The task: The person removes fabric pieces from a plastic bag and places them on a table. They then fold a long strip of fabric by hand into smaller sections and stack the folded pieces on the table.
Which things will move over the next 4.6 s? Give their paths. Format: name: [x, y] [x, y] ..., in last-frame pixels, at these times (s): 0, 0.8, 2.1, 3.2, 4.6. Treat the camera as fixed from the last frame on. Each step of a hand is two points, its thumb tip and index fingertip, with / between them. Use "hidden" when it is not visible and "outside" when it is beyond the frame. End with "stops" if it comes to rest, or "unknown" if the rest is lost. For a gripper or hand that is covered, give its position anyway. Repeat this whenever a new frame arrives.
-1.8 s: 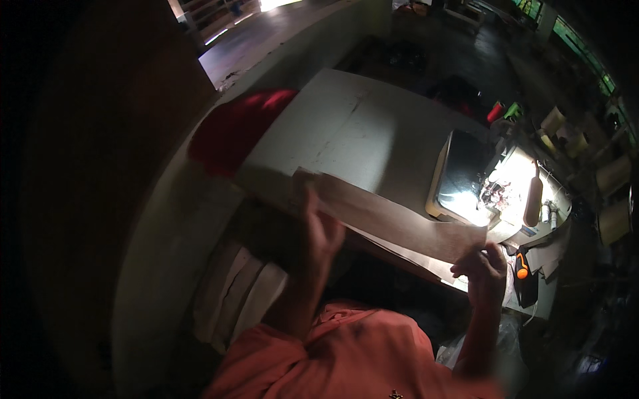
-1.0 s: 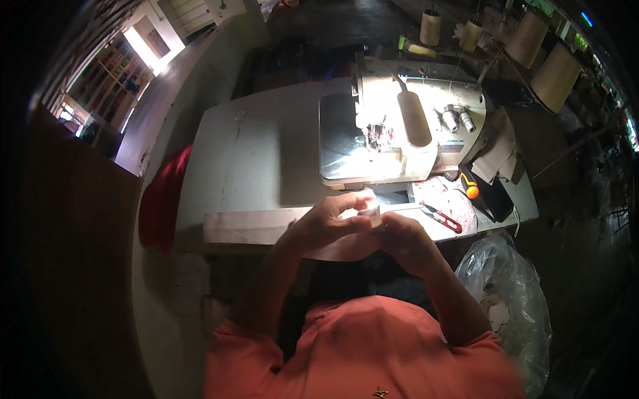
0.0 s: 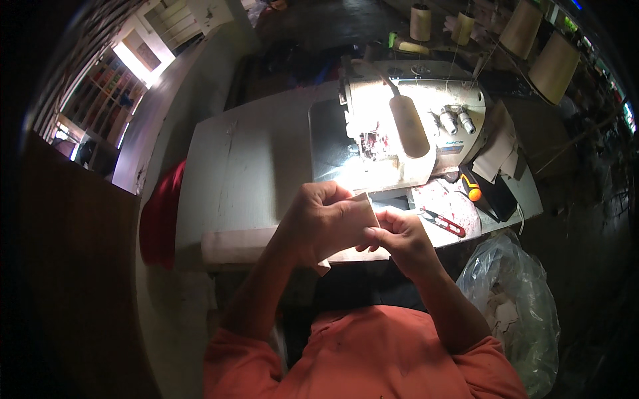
pale pink fabric strip: [344, 227] [344, 204] [301, 155] stops
pale pink fabric strip: [255, 245] [255, 245] [288, 244] [340, 260] [338, 178]
left hand: [355, 201]/[350, 203] [353, 172]/[353, 166] [366, 237]/[361, 236] [359, 232]/[357, 213] [355, 187]/[357, 179]
right hand: [366, 230]/[363, 225] [367, 197]/[363, 188] [400, 237]/[399, 228] [365, 243]/[357, 239] [367, 197]/[362, 188]

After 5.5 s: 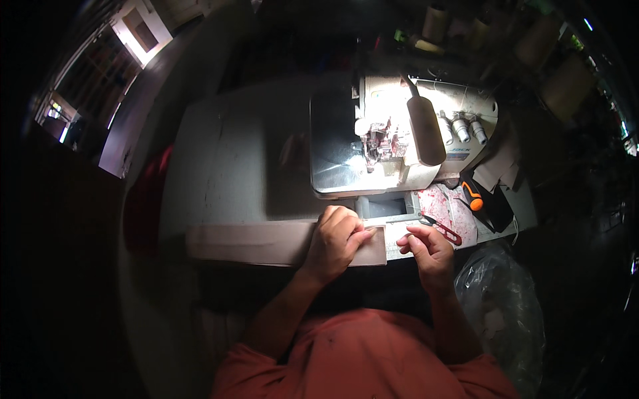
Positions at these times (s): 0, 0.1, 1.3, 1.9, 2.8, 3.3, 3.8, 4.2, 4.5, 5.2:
pale pink fabric strip: [285, 244] [284, 245] [339, 261] [352, 205] [313, 134] [294, 153] stops
pale pink fabric strip with dark line: hidden hidden [256, 241] [256, 241] [256, 241] [256, 241] [277, 245] [286, 245] [285, 244] [296, 241]
left hand: [367, 233]/[358, 232] [364, 232]/[356, 231] [361, 233]/[358, 219] [359, 188]/[362, 179] [334, 132]/[337, 121] [365, 249]/[359, 244] [358, 244]/[355, 244] [253, 235]/[266, 218] [183, 233]/[192, 219] [189, 230]/[191, 233]
right hand: [407, 241]/[404, 230] [393, 245]/[395, 230] [366, 252]/[357, 242] [370, 213]/[376, 195] [396, 221]/[389, 211] [419, 237]/[414, 228] [394, 241]/[392, 235] [403, 235]/[401, 234] [423, 235]/[417, 231] [437, 226]/[431, 220]

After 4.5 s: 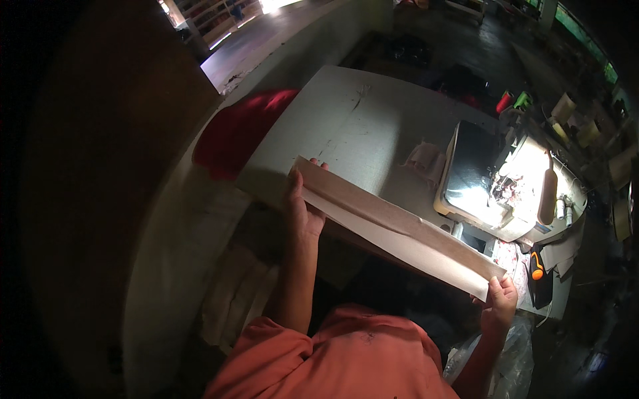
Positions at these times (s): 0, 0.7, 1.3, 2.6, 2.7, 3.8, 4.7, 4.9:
pale pink fabric strip with dark line: [397, 229] [408, 231] [424, 241] [451, 256] [451, 256] [455, 240] [450, 219] [449, 196]
left hand: [298, 170]/[306, 162] [307, 171]/[303, 175] [383, 193]/[379, 192] [474, 240]/[471, 239] [475, 240]/[472, 239] [483, 218]/[483, 212] [475, 204]/[480, 199] [464, 212]/[472, 207]
right hand: [496, 277]/[491, 272] [505, 276]/[501, 270] [488, 269]/[479, 268] [474, 273]/[476, 260] [475, 274]/[477, 260] [479, 260]/[479, 250] [474, 231]/[472, 222] [473, 229]/[472, 220]

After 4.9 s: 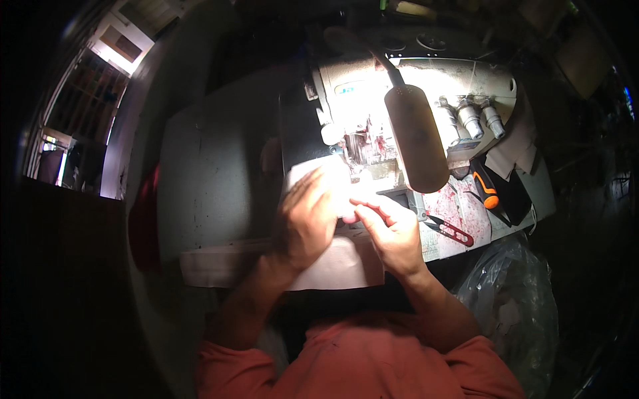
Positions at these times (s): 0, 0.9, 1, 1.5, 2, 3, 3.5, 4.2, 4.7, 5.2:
pale pink fabric strip with dark line: [324, 180] [255, 141] stops
pale pink fabric strip: [250, 266] [250, 266] [250, 266] [274, 273] [282, 271] [342, 215] [323, 177] [276, 160] stops
pale pink fabric strip: hidden hidden hidden hidden [241, 260] [241, 260] [241, 260] [241, 260] [275, 254] [276, 253]
left hand: [334, 203]/[339, 192] [366, 265]/[358, 261] [366, 253]/[359, 252] [315, 315]/[330, 313] [366, 289]/[319, 251] [346, 202]/[348, 188] [342, 197]/[343, 185] [341, 238]/[339, 234] [355, 264]/[347, 262] [359, 251]/[351, 248]
right hand: [359, 212]/[353, 201] [420, 241]/[415, 231] [423, 244]/[418, 235] [364, 261]/[364, 253] [354, 250]/[341, 254] [363, 225]/[365, 205] [359, 210]/[352, 194] [419, 246]/[413, 235] [375, 262]/[374, 256] [368, 265]/[380, 266]

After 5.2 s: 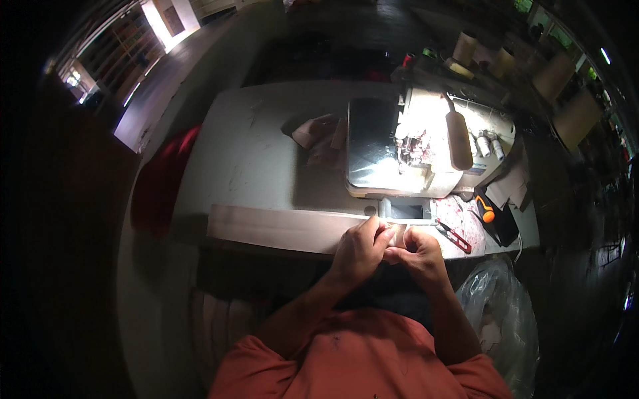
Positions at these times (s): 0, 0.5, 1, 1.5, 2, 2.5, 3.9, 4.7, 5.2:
pale pink fabric strip: [305, 230] [313, 230] [312, 226] [361, 251] [371, 224] [373, 205] [325, 156] stops
pale pink fabric strip: hidden hidden [305, 220] [305, 220] [305, 220] [305, 220] [305, 220] [312, 231] [341, 236]
left hand: [389, 231]/[381, 230] [335, 248]/[353, 244] [342, 237]/[336, 205] [392, 223]/[390, 218] [399, 198]/[393, 197] [384, 184]/[389, 177] [390, 242]/[385, 238] [218, 215]/[227, 196] [399, 265]/[388, 213]
right hand: [392, 247]/[400, 250] [384, 229]/[387, 228] [389, 222]/[377, 226] [392, 245]/[388, 236] [396, 224]/[396, 215] [392, 209]/[394, 199] [420, 236]/[417, 234] [425, 233]/[419, 229] [400, 241]/[389, 237]

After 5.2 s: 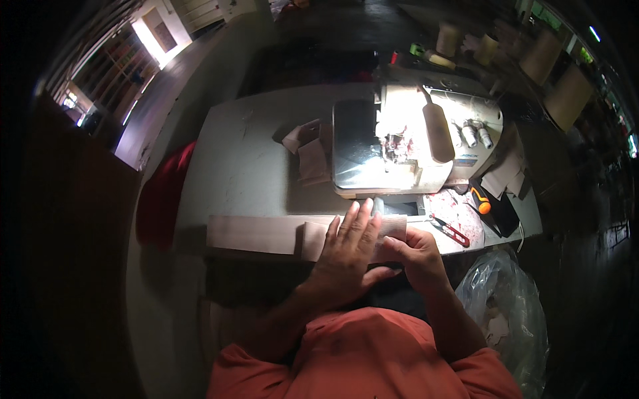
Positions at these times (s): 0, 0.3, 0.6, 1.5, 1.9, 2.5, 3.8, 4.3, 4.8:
pale pink fabric strip: [324, 240] [368, 254] [372, 239] [370, 188] [353, 152] [315, 151] stops
pale pink fabric strip: [275, 234] [275, 234] [275, 234] [275, 234] [275, 234] [303, 236] [285, 234] [316, 241] [361, 242]
left hand: [390, 265]/[374, 213] [387, 235]/[384, 222] [376, 218]/[377, 219] [373, 173]/[376, 166] [359, 163]/[359, 153] [385, 242]/[379, 241] [184, 228]/[188, 210] [380, 256]/[371, 207] [371, 216]/[367, 216]
right hand: [389, 241]/[379, 238] [387, 249]/[386, 242] [386, 242]/[385, 237] [384, 200]/[381, 189] [406, 212]/[401, 203] [420, 237]/[417, 230] [383, 226]/[377, 235] [382, 245]/[374, 237] [381, 245]/[378, 224]

